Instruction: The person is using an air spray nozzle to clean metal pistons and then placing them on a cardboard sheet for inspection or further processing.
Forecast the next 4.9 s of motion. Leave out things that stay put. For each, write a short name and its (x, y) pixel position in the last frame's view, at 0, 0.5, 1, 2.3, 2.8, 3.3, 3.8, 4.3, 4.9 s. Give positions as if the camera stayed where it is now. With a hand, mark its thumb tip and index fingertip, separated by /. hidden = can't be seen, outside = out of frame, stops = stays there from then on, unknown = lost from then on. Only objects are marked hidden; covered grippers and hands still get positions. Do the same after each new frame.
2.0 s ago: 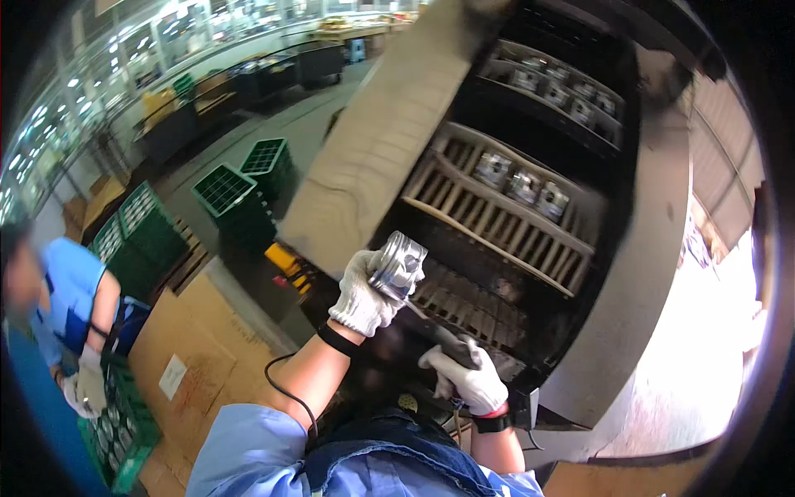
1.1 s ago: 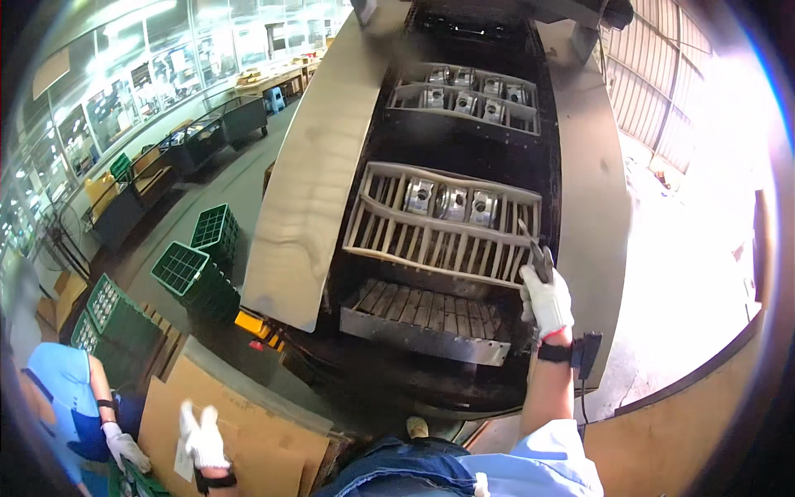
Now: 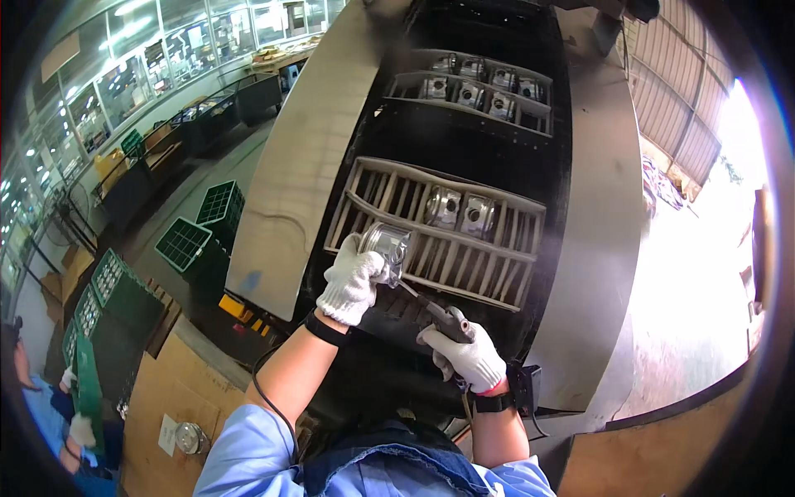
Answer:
air spray gun: (447, 321) (382, 388) (287, 438) (487, 311) (410, 373) (311, 420) (498, 301) (530, 332) (489, 318)
silver metal piston: (386, 251) (281, 330) (197, 400) (199, 381) stops
silver metal piston: (443, 207) (443, 207) (443, 207) (422, 219) (302, 285) (189, 395) hidden hidden (168, 445)
silver metal piston: (477, 216) (477, 216) (477, 216) (477, 216) (477, 216) (477, 216) (477, 216) (477, 216) (424, 239)
left hand: (375, 260)/(378, 241) (299, 333)/(265, 304) (211, 395)/(196, 381) (408, 227)/(410, 203) (307, 295)/(288, 267) (181, 404)/(161, 383) (170, 430)/(150, 421) (471, 251)/(446, 209) (406, 230)/(428, 230)
right hand: (424, 337)/(428, 341) (364, 408)/(365, 408) (286, 449)/(299, 451) (465, 323)/(463, 330) (390, 386)/(389, 386) (293, 434)/(303, 436) (471, 316)/(471, 311) (512, 342)/(511, 345) (472, 334)/(464, 338)

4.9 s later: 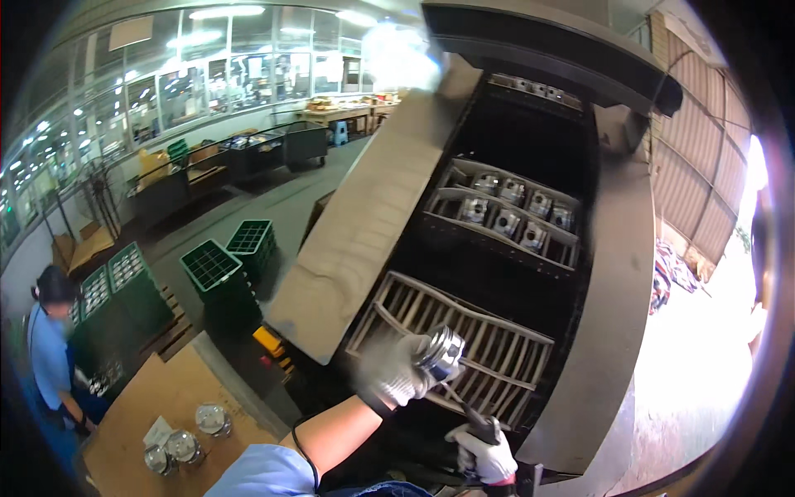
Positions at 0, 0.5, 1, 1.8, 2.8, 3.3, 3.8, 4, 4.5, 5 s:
air spray gun: (479, 425) (387, 439) (362, 459) (405, 467) hidden hidden hidden hidden hidden hidden
silver metal piston: (440, 353) (326, 378) (223, 420) (184, 481) stops
left hand: (426, 341)/(444, 344) (308, 365)/(331, 365) (226, 417)/(235, 403) (183, 471)/(181, 473) (164, 478)/(152, 475) (163, 480)/(151, 477) (164, 478)/(153, 477) (164, 474)/(152, 473) (169, 469)/(156, 467) (165, 478)/(150, 475)
right hand: (462, 436)/(455, 438) (369, 454)/(366, 458) (348, 476)/(346, 479) (399, 480)/(403, 481) outside outside outside outside (425, 482)/(439, 474) (411, 483)/(426, 486)

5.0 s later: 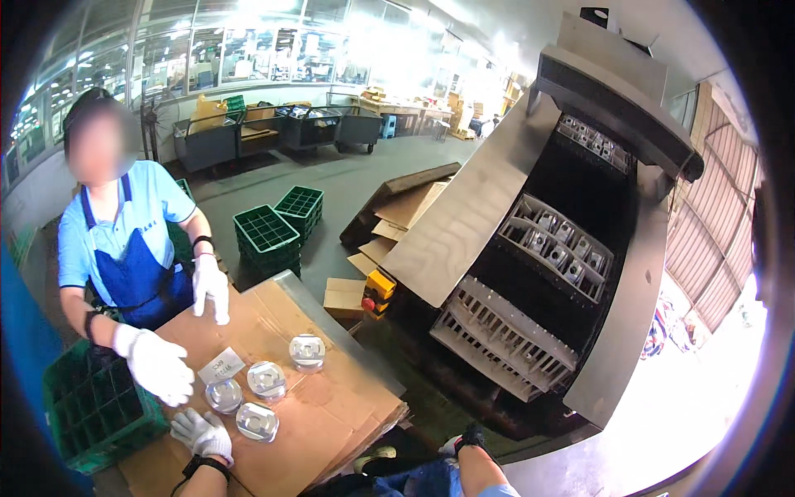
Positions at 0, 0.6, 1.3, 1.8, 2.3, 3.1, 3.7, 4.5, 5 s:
air spray gun: hidden hidden (593, 279) (614, 334) (619, 336) (536, 329) (452, 384) (618, 339) (608, 338)
silver metal piston: (537, 242) (537, 242) (537, 242) (537, 242) (543, 238) (534, 253) (358, 319) (413, 326) hidden
left hand: (207, 418)/(187, 414) (204, 415)/(189, 412) (232, 348)/(223, 342) (510, 254)/(502, 238) (532, 247)/(523, 243) (501, 274)/(493, 261) (346, 323)/(338, 309) (553, 283)/(557, 252) (541, 248)/(546, 247)
right hand: (433, 451)/(443, 456) (451, 445)/(467, 452) (590, 282)/(590, 294) (608, 335)/(605, 345) (613, 337)/(609, 339) (525, 334)/(522, 340) (446, 393)/(444, 400) (607, 339)/(602, 343) (596, 338)/(590, 340)

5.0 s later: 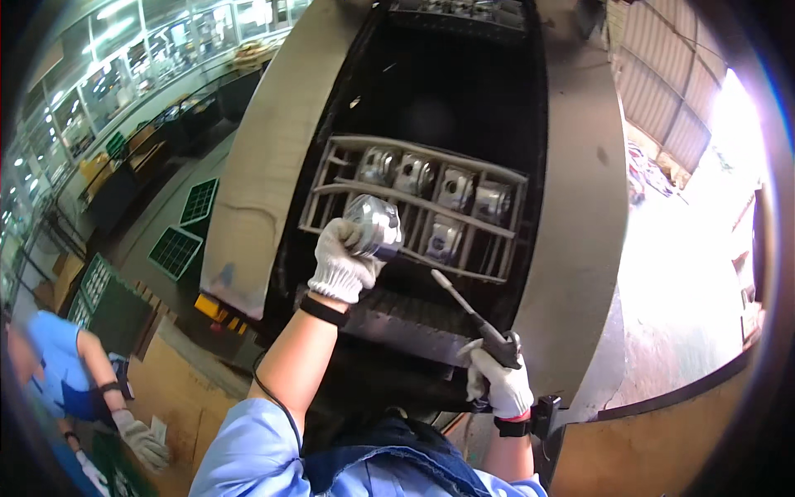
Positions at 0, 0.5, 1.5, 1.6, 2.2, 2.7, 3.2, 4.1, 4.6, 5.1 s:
air spray gun: (499, 345) (342, 370) (542, 291) (541, 292) (527, 324) (371, 352) (286, 405) (539, 300) (499, 312) (350, 349)
silver metal piston: (374, 227) (250, 320) (170, 430) (170, 430) hidden hidden hidden hidden hidden hidden
silver metal piston: (443, 239) (443, 239) (443, 239) (443, 239) (435, 233) (285, 283) (192, 393) hidden hidden hidden
silver metal piston: (415, 175) (415, 175) (415, 175) (415, 175) (415, 175) (415, 175) (415, 175) (409, 174) (385, 210) (228, 293)
left hand: (351, 229)/(361, 222) (241, 314)/(263, 298) (206, 360)/(189, 345) (231, 337)/(214, 317) (430, 234)/(429, 210) (260, 278)/(295, 259) (186, 390)/(180, 374) (423, 211)/(404, 168) (384, 214)/(401, 202) (254, 294)/(280, 281)
right hand: (473, 351)/(466, 354) (323, 392)/(324, 398) (510, 297)/(508, 304) (522, 295)/(521, 302) (503, 332)/(497, 335) (344, 368)/(345, 372) (269, 421)/(280, 421) (520, 306)/(516, 313) (476, 320)/(461, 331) (329, 367)/(330, 376)

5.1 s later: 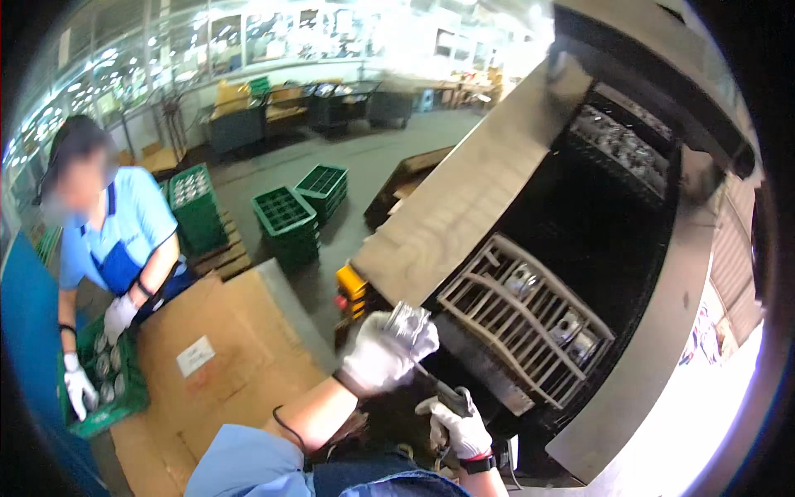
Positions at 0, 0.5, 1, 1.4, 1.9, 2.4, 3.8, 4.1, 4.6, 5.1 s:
air spray gun: (453, 400) (390, 408) (590, 416) (573, 439) (539, 401) (497, 396) (577, 459) (586, 438) (518, 390) (527, 380)
silver metal piston: (409, 331) (251, 358) (244, 368) (244, 368) hidden hidden hidden hidden hidden hidden
silver metal piston: (565, 329) (565, 329) (565, 329) (559, 321) (529, 331) (436, 304) (248, 364) (248, 364) (248, 364) hidden
silver metal piston: (584, 347) (584, 347) (584, 347) (584, 347) (584, 347) (584, 347) (583, 348) (576, 356) (474, 312) (247, 325)
left hand: (407, 331)/(427, 330) (252, 349)/(254, 344) (357, 328)/(346, 296) (560, 344)/(563, 311) (506, 304)/(534, 315) (414, 276)/(432, 279) (578, 368)/(582, 353) (574, 349)/(573, 338) (445, 299)/(470, 289) (235, 311)/(245, 306)
right hand: (433, 406)/(424, 411) (370, 416)/(377, 418) (574, 415)/(570, 419) (559, 434)/(553, 434) (526, 403)/(511, 399) (481, 400)/(468, 398) (562, 455)/(559, 454) (567, 437)/(564, 436) (496, 395)/(489, 401) (504, 387)/(499, 389)

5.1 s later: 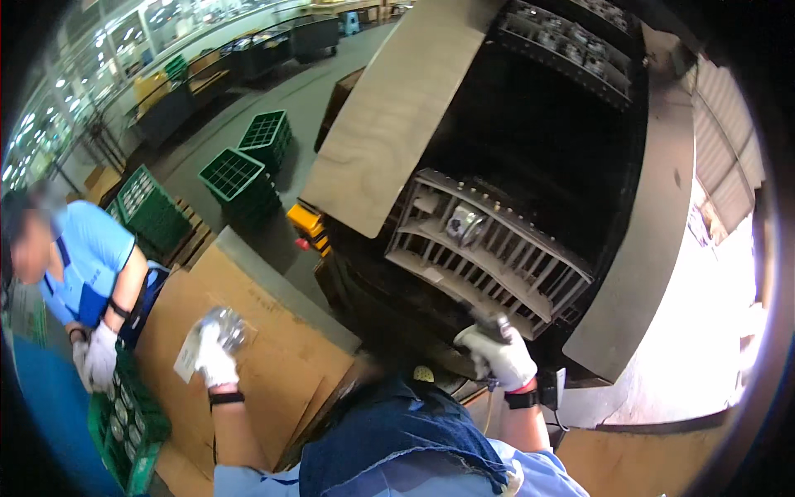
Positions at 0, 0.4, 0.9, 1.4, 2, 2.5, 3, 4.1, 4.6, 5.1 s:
air spray gun: (491, 326) (538, 309) (547, 339) (505, 311) (481, 319) (391, 355) (398, 350) hidden hidden hidden
silver metal piston: (466, 224) (466, 224) (458, 232) (440, 243) (392, 254) (274, 318) hidden hidden hidden hidden
silver metal piston: (221, 332) (217, 350) (217, 350) (217, 350) hidden hidden hidden hidden hidden hidden
left hand: (207, 323)/(216, 312) (288, 304)/(262, 286) (468, 248)/(453, 222) (414, 238)/(451, 234) (363, 247)/(393, 238) (273, 309)/(273, 307) (268, 323)/(253, 317) (281, 320)/(266, 309) (263, 299)/(241, 299) (249, 298)/(229, 298)
right hand: (466, 337)/(463, 337) (515, 317)/(513, 319) (530, 348)/(525, 346) (485, 330)/(474, 333) (459, 335)/(451, 340) (381, 371)/(376, 369) (398, 370)/(401, 369) (440, 380)/(451, 382) (463, 376)/(469, 379) (461, 381)/(465, 383)

